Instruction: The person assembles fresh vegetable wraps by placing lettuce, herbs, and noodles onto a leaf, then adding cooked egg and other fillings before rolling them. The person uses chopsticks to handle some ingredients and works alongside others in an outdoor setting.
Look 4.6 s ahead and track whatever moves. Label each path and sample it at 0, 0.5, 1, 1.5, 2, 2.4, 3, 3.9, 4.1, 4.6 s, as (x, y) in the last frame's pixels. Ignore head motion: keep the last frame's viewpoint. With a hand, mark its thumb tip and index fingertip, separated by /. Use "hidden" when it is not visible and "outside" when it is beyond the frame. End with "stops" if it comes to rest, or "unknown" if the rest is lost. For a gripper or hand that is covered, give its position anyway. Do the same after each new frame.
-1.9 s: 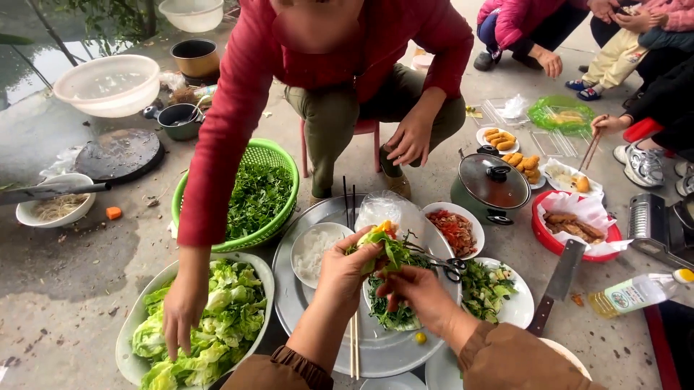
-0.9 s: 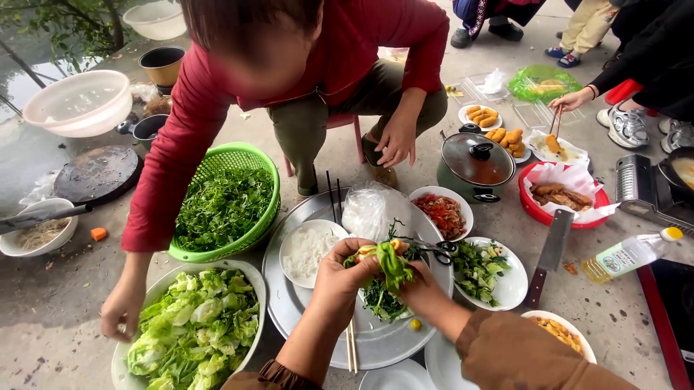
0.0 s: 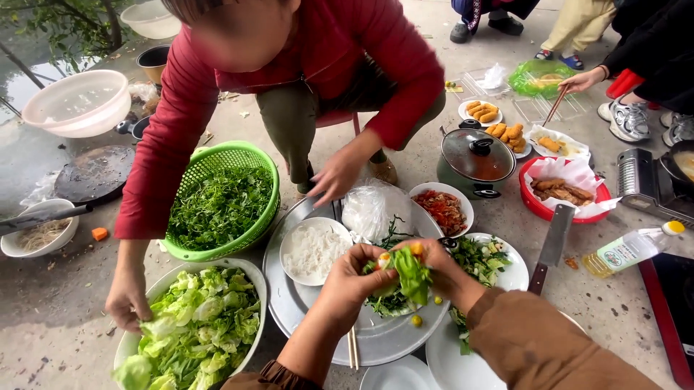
filled lettuce roll: (403, 271) (385, 260) (405, 301) (384, 308) (373, 282) (375, 281) (375, 282) (423, 289) (453, 301) (457, 309)
left hand: (395, 274)/(384, 259) (374, 266)/(365, 251) (394, 303)/(393, 282) (374, 311)/(376, 281) (368, 273)/(366, 241) (366, 274)/(369, 241) (369, 272)/(363, 243) (430, 293)/(417, 259) (455, 312)/(453, 277) (456, 294)/(449, 286)
right hand: (395, 256)/(391, 258) (401, 288)/(396, 296) (395, 283)/(396, 278) (391, 294)/(385, 291) (389, 277)/(393, 276) (392, 277)/(390, 275) (393, 284)/(394, 282) (417, 304)/(416, 271) (443, 318)/(449, 283) (447, 330)/(452, 280)

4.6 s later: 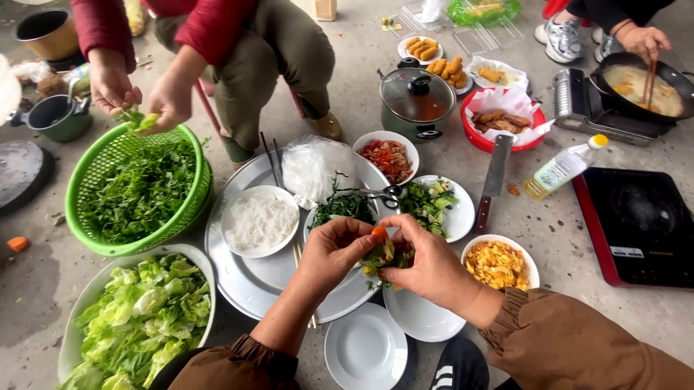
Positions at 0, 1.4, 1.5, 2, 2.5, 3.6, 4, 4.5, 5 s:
filled lettuce roll: (387, 253) (325, 250) (327, 251) (324, 253) (328, 260) (415, 282) (414, 280) (412, 277) (413, 274)
left hand: (382, 239)/(378, 232) (320, 253)/(333, 243) (323, 252)/(333, 245) (321, 251)/(333, 245) (325, 256)/(336, 251) (413, 285)/(410, 281) (407, 280)/(411, 280) (404, 276)/(395, 284) (406, 279)/(396, 275)
right hand: (379, 275)/(381, 226) (326, 224)/(319, 215) (327, 224)/(321, 217) (325, 248)/(319, 226) (331, 244)/(331, 241) (612, 282)/(594, 257) (559, 296)/(547, 271) (528, 303)/(516, 276) (532, 300)/(520, 273)

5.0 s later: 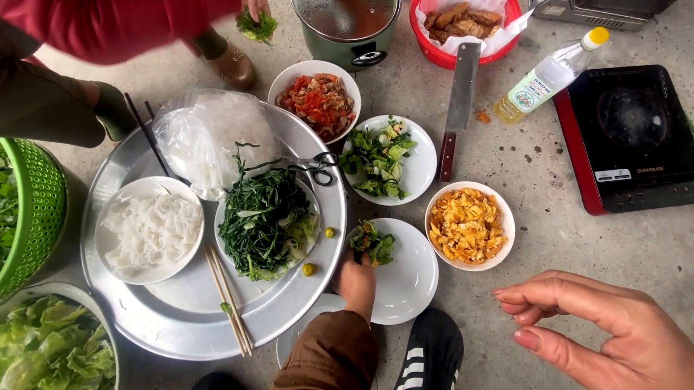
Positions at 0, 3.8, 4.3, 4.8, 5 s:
left hand: (363, 254)/(352, 249) outside outside outside outside

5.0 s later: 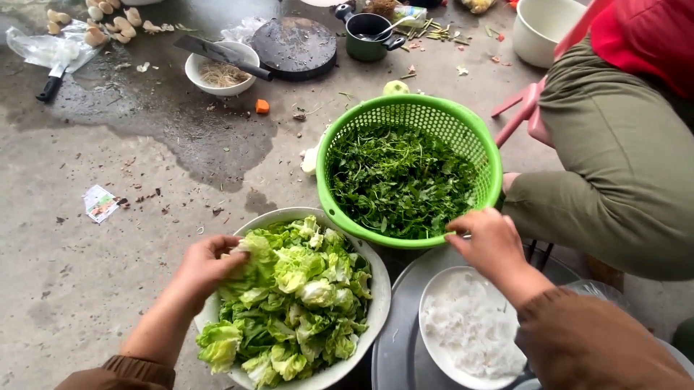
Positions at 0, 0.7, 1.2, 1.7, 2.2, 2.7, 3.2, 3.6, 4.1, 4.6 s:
open lettuce leaf wrap: (249, 265) (303, 274) (319, 274) (347, 252) (379, 227) (361, 231) (381, 257) (391, 262) (372, 268) (373, 281)
green herb sprig: hidden (448, 152) (423, 196) (390, 201) (383, 214) (366, 216) (380, 242) hidden hidden hidden
green herb sprig: hidden hidden hidden hidden hidden (430, 180) (428, 196) (396, 243) (377, 250) (368, 258)
left hand: (247, 257)/(248, 253) (297, 255)/(297, 257) (309, 256)/(313, 259) (334, 224)/(341, 235) (385, 217)/(379, 209) (360, 227)/(354, 217) (377, 260)/(373, 243) (389, 278)/(388, 243) (366, 255)/(360, 244) (380, 261)/(372, 255)
right hand: (447, 240)/(447, 235) (460, 164)/(466, 154) (436, 201)/(436, 194) (401, 209)/(399, 201) (388, 222)/(384, 210) (451, 155)/(450, 154) (453, 176)/(455, 174) (432, 244)/(430, 235) (404, 269)/(406, 251) (385, 270)/(388, 266)

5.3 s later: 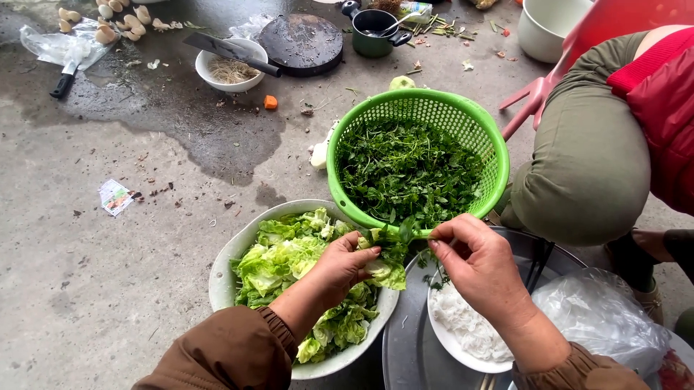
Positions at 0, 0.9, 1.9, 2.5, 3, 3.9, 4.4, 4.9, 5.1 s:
open lettuce leaf wrap: (386, 260) (390, 276) (323, 295) (333, 313) (375, 339) outside outside outside outside
green herb sprig: (397, 241) (393, 269) hidden hidden hidden hidden hidden hidden hidden
left hand: (379, 251)/(375, 242) (385, 263)/(386, 252) (318, 298)/(325, 277) (328, 310)/(329, 294) (360, 351)/(375, 297) outside unknown
right hand: (431, 242)/(428, 239) (448, 244)/(446, 231) outside outside outside outside outside outside outside

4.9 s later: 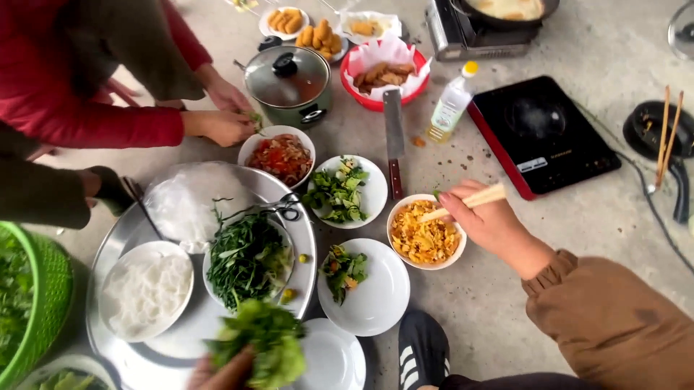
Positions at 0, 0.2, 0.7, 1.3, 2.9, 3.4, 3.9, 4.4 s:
open lettuce leaf wrap: (258, 344) (301, 337) (307, 347) (325, 326) (141, 357) (175, 309) (178, 305) (193, 286)
pair of light wooden chopsticks: (464, 203) (465, 238) (448, 243) (465, 235) (337, 129) (309, 163) (317, 158) (294, 149)
strip of cooked egg: hidden hidden hidden (394, 240) (143, 339) (180, 301) (186, 298) (185, 274)
small piece of meat: hidden hidden hidden hidden hidden hidden (281, 170) (194, 203)
left hand: (252, 349)/(248, 334) (294, 345)/(278, 336) (275, 329)/(280, 321) (152, 83)/(157, 78) (128, 363)/(122, 345) (175, 303)/(178, 296) (176, 305)/(171, 298) (183, 280)/(177, 274)
right hand: (442, 196)/(442, 218) (450, 234)/(448, 234) (439, 239)/(438, 240) (462, 225)/(459, 227) (321, 123)/(321, 125) (303, 159)/(301, 154) (315, 148)/(315, 152) (290, 131)/(279, 144)

